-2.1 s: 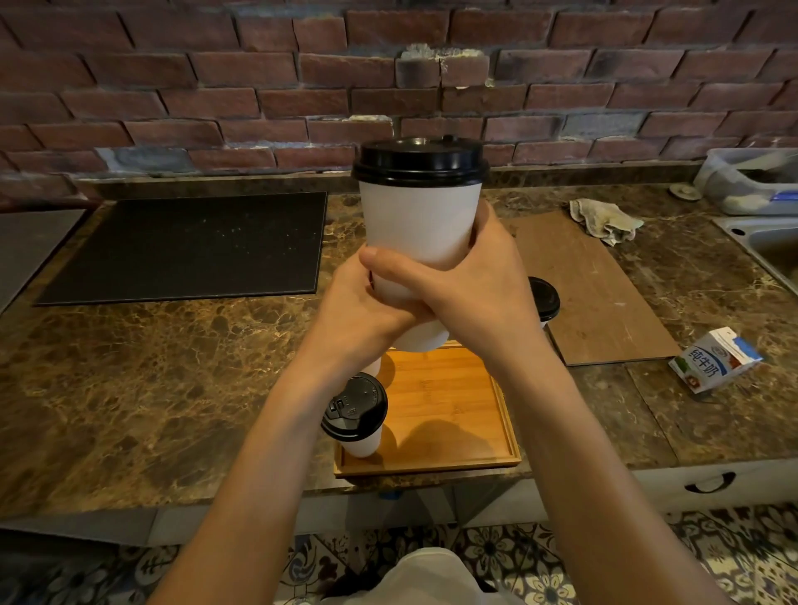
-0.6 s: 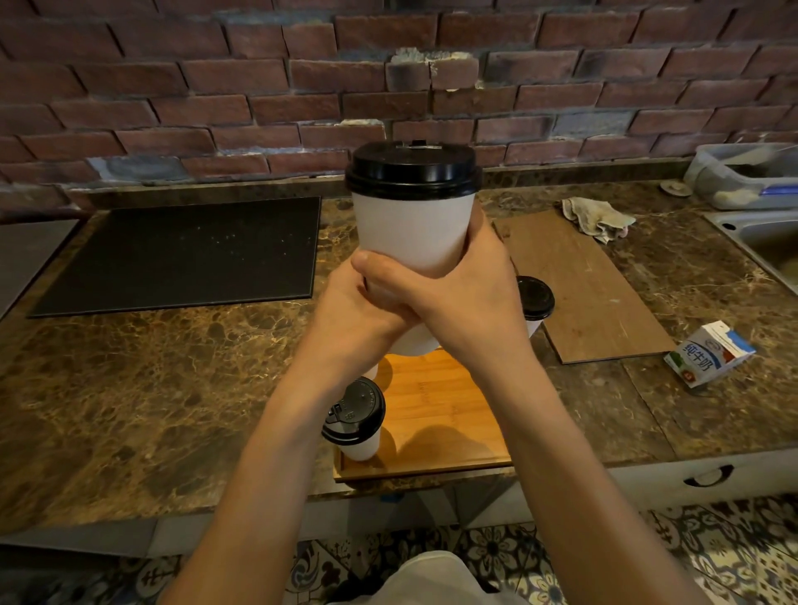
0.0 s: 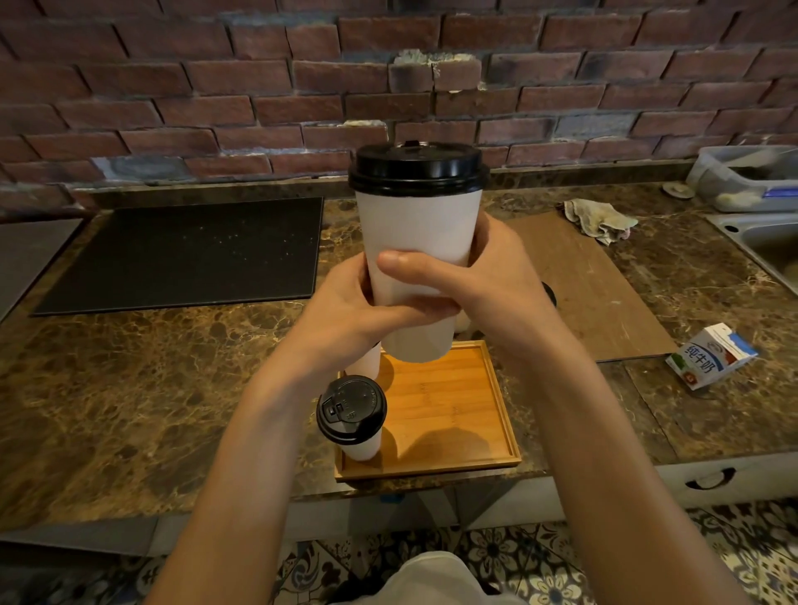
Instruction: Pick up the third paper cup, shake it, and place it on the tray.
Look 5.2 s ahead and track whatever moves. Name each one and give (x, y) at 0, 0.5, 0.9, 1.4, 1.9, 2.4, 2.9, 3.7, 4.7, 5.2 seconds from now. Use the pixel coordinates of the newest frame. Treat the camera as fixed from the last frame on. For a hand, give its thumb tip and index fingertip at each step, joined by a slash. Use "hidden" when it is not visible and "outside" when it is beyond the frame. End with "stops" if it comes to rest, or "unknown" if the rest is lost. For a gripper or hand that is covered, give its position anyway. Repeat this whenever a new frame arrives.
white paper cup with black lid: (418, 246) (410, 251) (403, 247) (410, 250) (409, 254) (406, 253) (413, 248) (401, 255) (409, 265) (407, 258)
left hand: (446, 307)/(435, 257) (440, 317)/(431, 265) (423, 311)/(412, 255) (439, 319)/(418, 257) (432, 320)/(418, 268) (426, 315)/(417, 260) (445, 329)/(427, 259) (445, 325)/(422, 259) (443, 344)/(446, 274) (443, 338)/(431, 273)
right hand: (384, 264)/(410, 217) (374, 274)/(405, 218) (350, 265)/(416, 210) (374, 272)/(411, 212) (371, 274)/(408, 217) (350, 262)/(421, 203) (368, 265)/(411, 208) (354, 269)/(406, 203) (381, 289)/(400, 223) (364, 280)/(410, 204)

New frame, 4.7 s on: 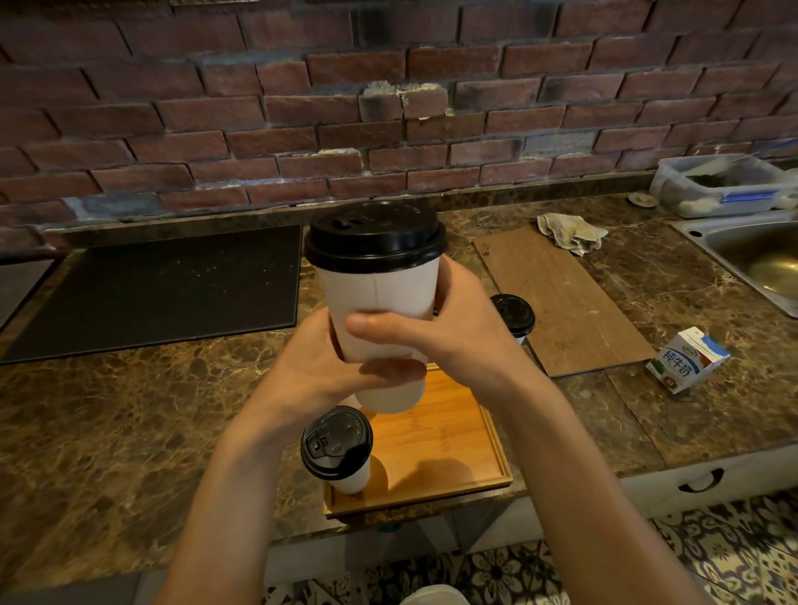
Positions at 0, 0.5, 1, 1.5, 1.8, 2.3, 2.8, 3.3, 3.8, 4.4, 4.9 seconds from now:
white paper cup with black lid: (379, 299) (377, 292) (378, 286) (379, 294) (379, 292) (376, 281) (381, 277) (378, 293) (372, 278) (382, 276) (381, 290)
left hand: (417, 377)/(417, 306) (419, 369)/(403, 304) (417, 352)/(403, 286) (406, 370)/(404, 299) (412, 368)/(402, 299) (415, 347)/(401, 291) (417, 356)/(399, 281) (413, 366)/(407, 297) (411, 337)/(398, 279) (418, 348)/(392, 278) (413, 360)/(406, 297)
right hand: (352, 326)/(369, 258) (334, 319)/(378, 239) (326, 304)/(387, 228) (353, 316)/(369, 254) (348, 314)/(368, 251) (320, 302)/(386, 233) (337, 293)/(384, 228) (351, 312)/(367, 251) (325, 298)/(383, 229) (337, 288)/(384, 229) (356, 306)/(371, 254)

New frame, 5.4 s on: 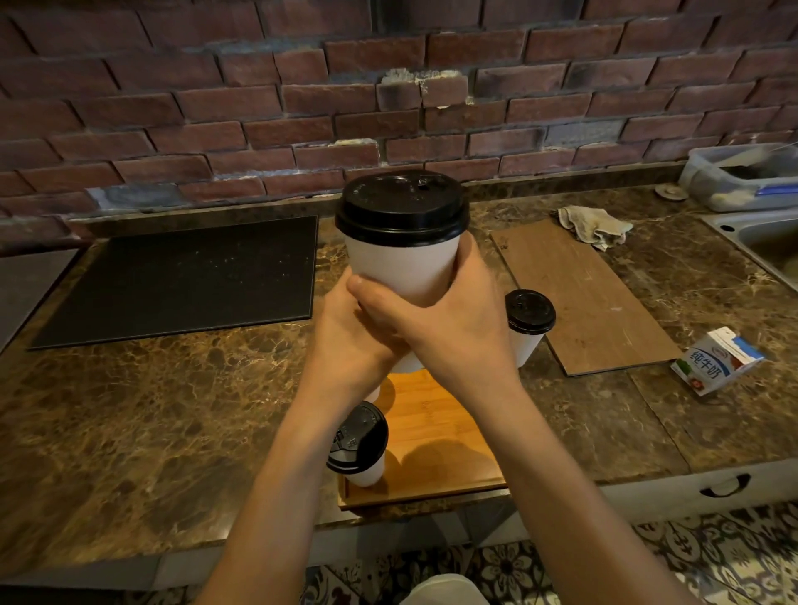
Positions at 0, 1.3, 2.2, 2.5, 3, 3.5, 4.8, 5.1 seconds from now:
white paper cup with black lid: (403, 267) (405, 263) (404, 268) (403, 281) (396, 276) (407, 279) (409, 284) (410, 293)
left hand: (434, 318)/(412, 264) (444, 331)/(415, 266) (430, 337)/(417, 280) (435, 347)/(427, 280) (434, 339)/(420, 287) (441, 350)/(417, 275) (439, 344)/(414, 279) (444, 352)/(428, 289)
right hand: (354, 283)/(416, 222) (365, 280)/(404, 216) (375, 284)/(403, 227) (388, 302)/(395, 245) (349, 298)/(406, 232) (362, 294)/(407, 235) (370, 289)/(408, 235) (386, 301)/(398, 252)

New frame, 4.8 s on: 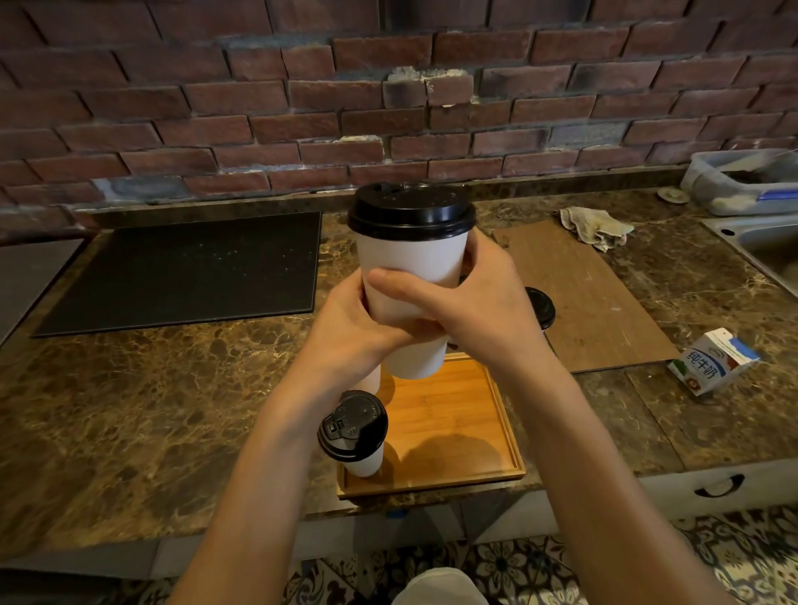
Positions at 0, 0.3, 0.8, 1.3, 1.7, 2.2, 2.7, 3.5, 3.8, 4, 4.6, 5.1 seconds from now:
white paper cup with black lid: (413, 273) (413, 282) (415, 281) (415, 280) (421, 277) (426, 278) (419, 276) (449, 250) (461, 292) (452, 337) (441, 367) (425, 362)
left hand: (440, 333)/(417, 270) (445, 340)/(431, 279) (453, 333)/(433, 274) (443, 335)/(420, 275) (461, 333)/(430, 272) (464, 327)/(434, 268) (449, 325)/(412, 262) (304, 298)/(287, 264) (297, 373)/(291, 352) (316, 410)/(306, 386) (336, 434)/(321, 396) (334, 427)/(319, 392)
right hand: (375, 276)/(412, 226) (390, 288)/(403, 242) (390, 283)/(406, 235) (376, 270)/(418, 224) (399, 273)/(414, 229) (406, 274)/(411, 233) (387, 274)/(416, 230) (418, 276)/(463, 208) (436, 324)/(470, 262) (425, 365)/(458, 308) (417, 385)/(450, 340) (402, 382)/(435, 338)

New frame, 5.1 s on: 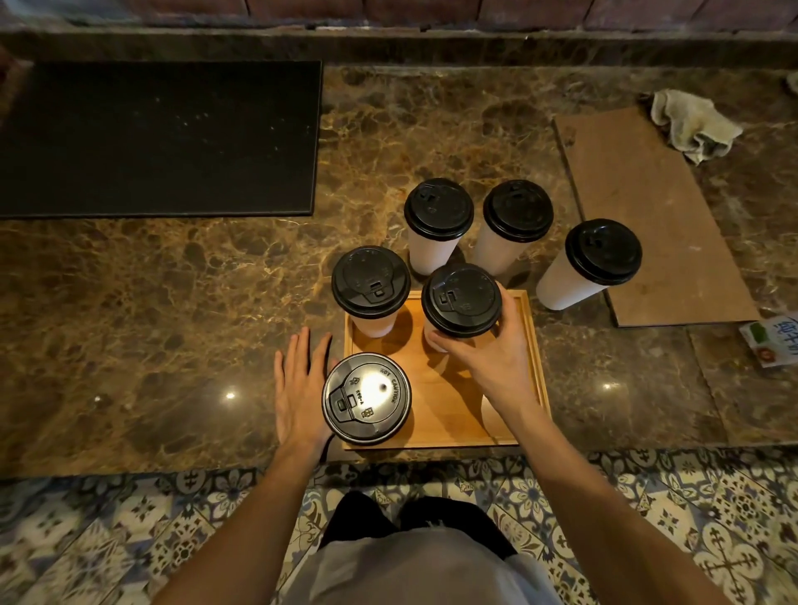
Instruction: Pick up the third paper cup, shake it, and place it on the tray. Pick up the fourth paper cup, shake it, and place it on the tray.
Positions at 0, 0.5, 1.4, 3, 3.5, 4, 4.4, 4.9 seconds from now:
white paper cup with black lid: (458, 308) (446, 294) (455, 307) stops
white paper cup with black lid: (436, 226) (436, 226) (432, 222) hidden (529, 523) (458, 471) (457, 518) (374, 431)
left hand: (340, 371)/(322, 329) (339, 361)/(323, 325) (339, 363)/(323, 328) (339, 367)/(323, 331) (532, 597)/(342, 326) (567, 579)/(478, 373) outside/(496, 405) (469, 507)/(427, 311)
right hand: (429, 339)/(476, 281) (418, 325)/(463, 271) (459, 256)/(412, 178) unknown

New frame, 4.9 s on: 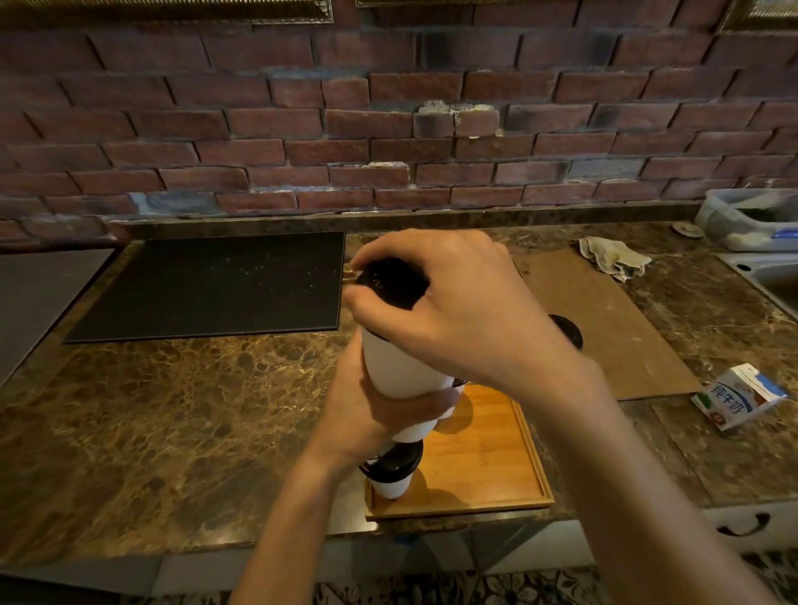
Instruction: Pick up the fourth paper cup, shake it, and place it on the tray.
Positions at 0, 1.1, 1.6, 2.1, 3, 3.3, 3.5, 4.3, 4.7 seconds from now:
white paper cup with black lid: (405, 348) (407, 334) (404, 310) (409, 305) (408, 303) (412, 312) (417, 315) (442, 301) (446, 291)
left hand: (449, 398)/(424, 321) (429, 403)/(447, 323) (441, 372)/(430, 304) (458, 351)/(419, 282) (462, 333)/(404, 264) (443, 364)/(417, 278) (452, 366)/(431, 282) (468, 380)/(428, 294) (478, 356)/(457, 305)
right hand: (343, 292)/(342, 260) (365, 278)/(330, 251) (346, 239)/(332, 224) (348, 234)/(335, 216) (339, 223)/(342, 223) (375, 249)/(340, 215) (376, 250)/(353, 194) (397, 329)/(434, 267) (392, 302)/(449, 249)

